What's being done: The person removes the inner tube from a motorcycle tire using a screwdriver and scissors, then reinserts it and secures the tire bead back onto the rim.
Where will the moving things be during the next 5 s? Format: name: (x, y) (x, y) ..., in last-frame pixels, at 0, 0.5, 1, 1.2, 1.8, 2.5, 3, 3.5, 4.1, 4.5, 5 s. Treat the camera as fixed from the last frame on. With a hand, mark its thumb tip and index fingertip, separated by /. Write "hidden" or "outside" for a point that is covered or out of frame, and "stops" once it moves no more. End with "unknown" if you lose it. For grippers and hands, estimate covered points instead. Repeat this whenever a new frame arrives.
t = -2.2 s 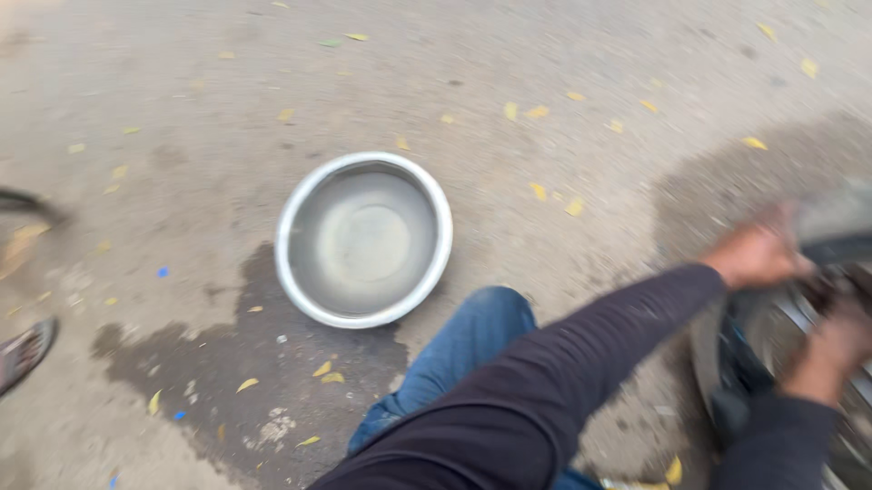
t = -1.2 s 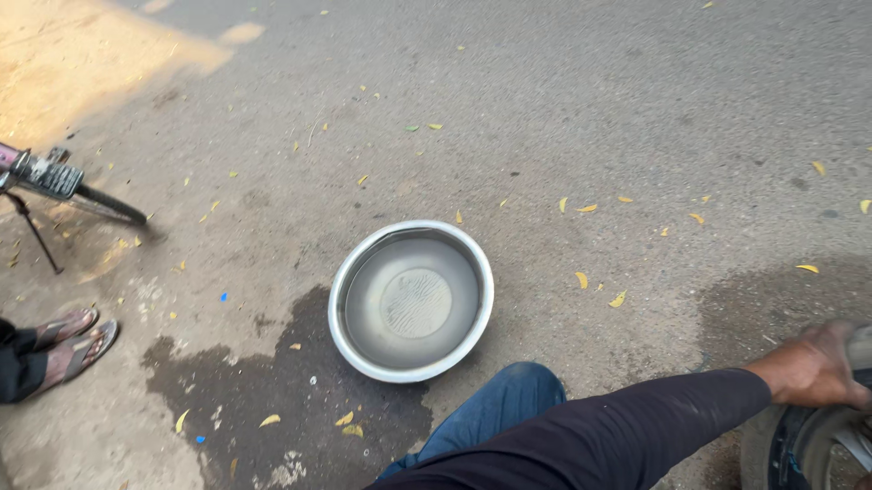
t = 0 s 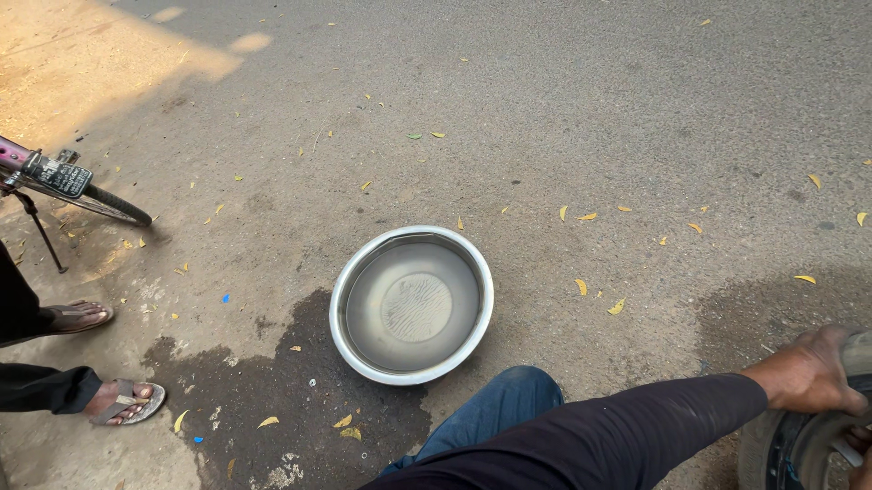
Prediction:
motorcycle front wheel with tire: (815, 433) outside outside outside outside outside outside outside outside outside outside
left hand: outside outside (844, 418)/(846, 334) (840, 416)/(841, 337) (845, 420)/(842, 335) (810, 432)/(799, 349) (811, 431)/(796, 354) (746, 476)/(719, 377) outside (730, 460)/(712, 376) (788, 465)/(728, 371)
right hand: outside/(855, 414) outside outside outside (865, 458)/(868, 452) outside outside outside outside outside outside

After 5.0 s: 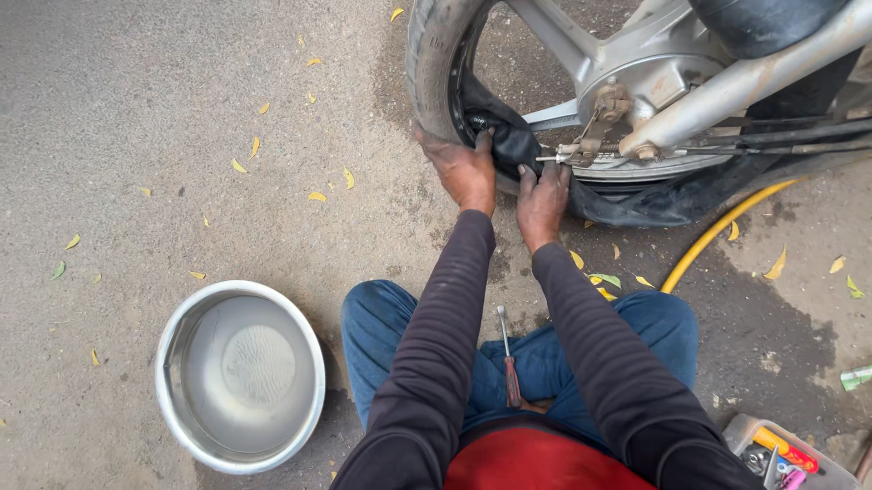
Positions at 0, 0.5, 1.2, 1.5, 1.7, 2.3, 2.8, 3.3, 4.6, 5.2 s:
motorcycle front wheel with tire: (627, 88) (630, 80) (623, 86) (633, 71) (630, 73) (639, 60) (645, 83) (633, 123) (631, 114) (601, 88)
black rubber inner tube: (572, 191) (568, 186) (567, 179) (568, 179) (577, 183) (609, 182) (614, 198) (582, 197) (601, 198) (606, 196)
left hand: (488, 134)/(409, 127) (483, 138)/(408, 115) (485, 145)/(409, 129) (481, 143)/(407, 125) (481, 141)/(407, 123) outside (459, 58)/(439, 6) (459, 90)/(443, 40) (452, 102)/(425, 43) (424, 150)/(405, 121)
right hand: (525, 169)/(543, 156) (488, 185)/(519, 154) (482, 167)/(484, 152) (486, 157)/(490, 127) (480, 158)/(477, 128) (475, 144)/(487, 105) (462, 179)/(447, 162) (533, 211)/(537, 182) (514, 217)/(518, 194) (503, 216)/(512, 193)

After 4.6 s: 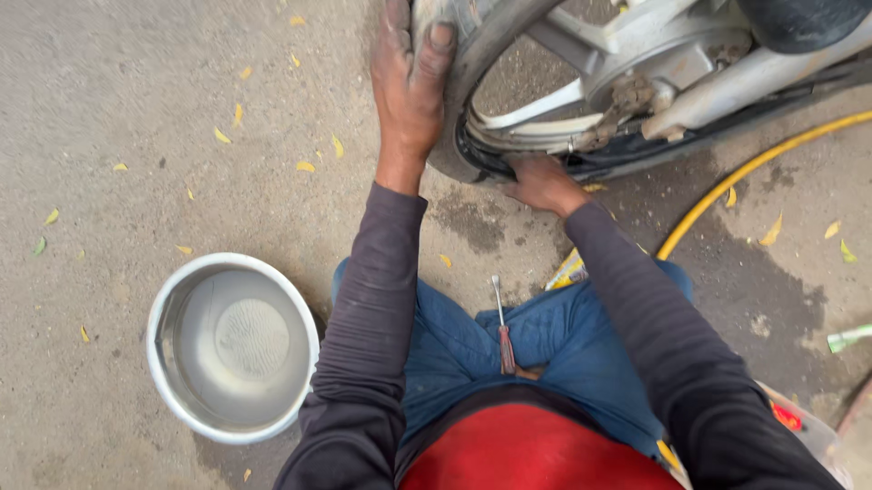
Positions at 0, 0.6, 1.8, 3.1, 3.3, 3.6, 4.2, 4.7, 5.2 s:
motorcycle front wheel with tire: (634, 68) (602, 42) (647, 86) (624, 46) (628, 47) (634, 49) (623, 56) (656, 42) (656, 59)
black rubber inner tube: (599, 161) (590, 157) (630, 154) (586, 149) (589, 149) (605, 148) (578, 160) (696, 136) (694, 177)
left hand: (445, 50)/outside (416, 109)/(395, 79) outside (473, 103)/(407, 89) (475, 93)/(403, 87) (423, 62)/(382, 27) (467, 77)/(400, 29) outside outside
right hand: (509, 183)/(513, 160) (498, 182)/(508, 158) (698, 137)/(712, 151) (487, 153)/(492, 122) (481, 156)/(485, 124) (501, 169)/(514, 136) (461, 160)/(463, 131) (681, 131)/(679, 137) (642, 174)/(622, 180)

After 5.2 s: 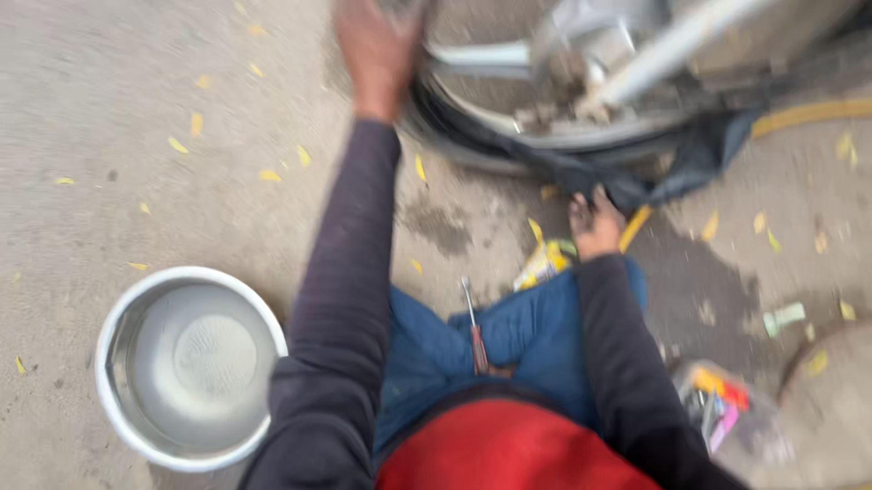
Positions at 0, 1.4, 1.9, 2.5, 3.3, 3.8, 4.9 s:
motorcycle front wheel with tire: (599, 68) (585, 40) (588, 28) (580, 33) (591, 67) (602, 76) (598, 88)
black rubber inner tube: (640, 177) (601, 161) (604, 154) (611, 148) (613, 157) (595, 148) (560, 161)
left hand: (431, 1)/outside (435, 99)/(373, 71) (435, 95)/(373, 85) outside (396, 79)/(365, 60) (554, 189)/(557, 161) (532, 236)/(534, 201)
right hand: (595, 176)/(578, 181) (461, 158)/(475, 128) (438, 138)/(438, 122) (425, 97)/(420, 77) (500, 200)/(503, 173) (577, 165)/(591, 132) (534, 183)/(539, 162)

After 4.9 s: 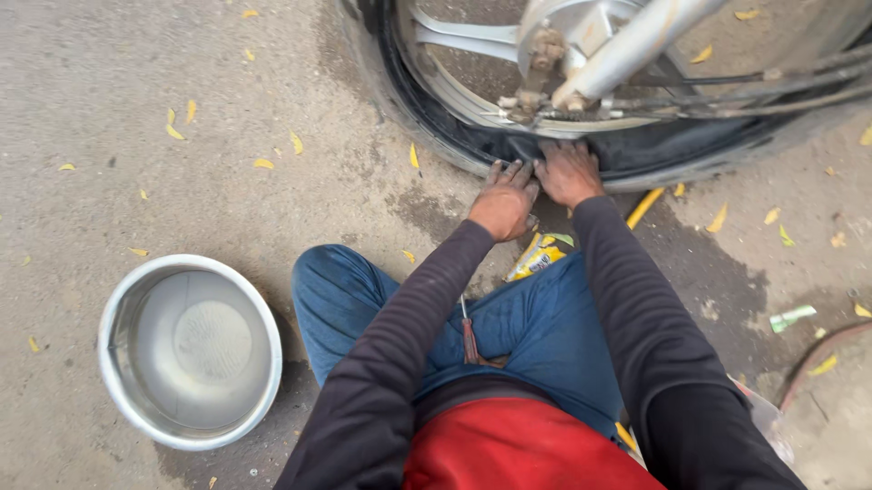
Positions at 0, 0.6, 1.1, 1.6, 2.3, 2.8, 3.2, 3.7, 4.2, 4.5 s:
motorcycle front wheel with tire: (599, 68) (582, 76) (571, 90) (568, 76) (556, 55) (576, 61) (524, 40) (539, 60) (554, 64) (561, 58)
black rubber inner tube: (559, 146) (604, 156) (615, 160) (606, 159) (571, 155) (603, 168) (537, 166) (493, 140) stops
left hand: (528, 224)/(531, 188) (474, 154)/(469, 144) (443, 134)/(441, 119) (437, 143)/(438, 130) (381, 32)/outside (373, 108)/(383, 92) (305, 24)/outside (447, 175)/(441, 154) (499, 183)/(496, 148) (503, 192)/(496, 154)
right hand: (531, 169)/(538, 147) (494, 182)/(506, 165) (459, 170)/(481, 138) (463, 183)/(480, 141) (376, 98)/(389, 47) (494, 195)/(504, 164) (435, 160)/(432, 141) (504, 185)/(518, 160) (538, 163)/(544, 150) (538, 155)/(543, 147)

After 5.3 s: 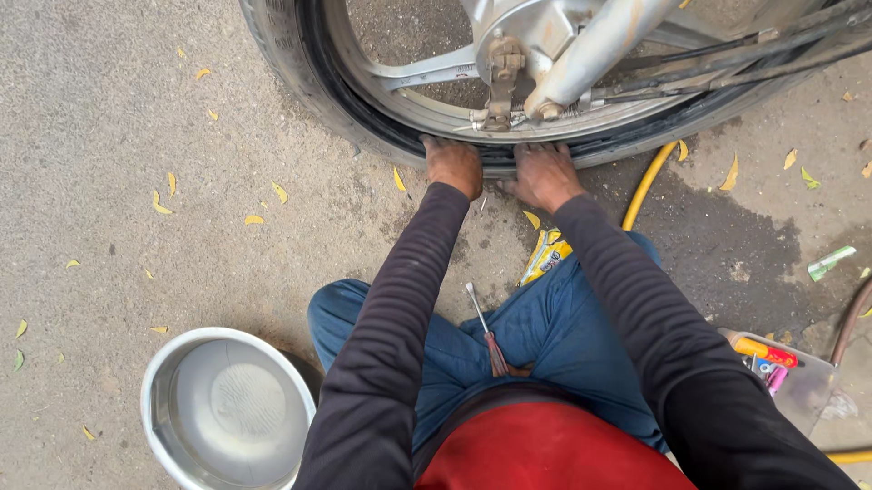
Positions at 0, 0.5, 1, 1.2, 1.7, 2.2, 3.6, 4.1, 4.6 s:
motorcycle front wheel with tire: (525, 61) (519, 52) (506, 37) (514, 50) (529, 74) (520, 54) hidden outside outside
red-handled screwdriver: (489, 333) (489, 333) (489, 333) (489, 333) (489, 333) (489, 333) (486, 315) hidden hidden
left hand: (470, 169)/(461, 151) (469, 156)/(465, 153) (468, 164)/(470, 155) (485, 163)/(488, 147) (497, 173)/(497, 164) (497, 169)/(498, 164) unknown
right hand: (507, 184)/(524, 152) (488, 176)/(497, 149) (478, 164)/(487, 159) (527, 173)/(529, 150) (543, 187)/(564, 137) (554, 175)/(555, 150) (491, 326)/(501, 317) (346, 343)/(330, 330) unknown

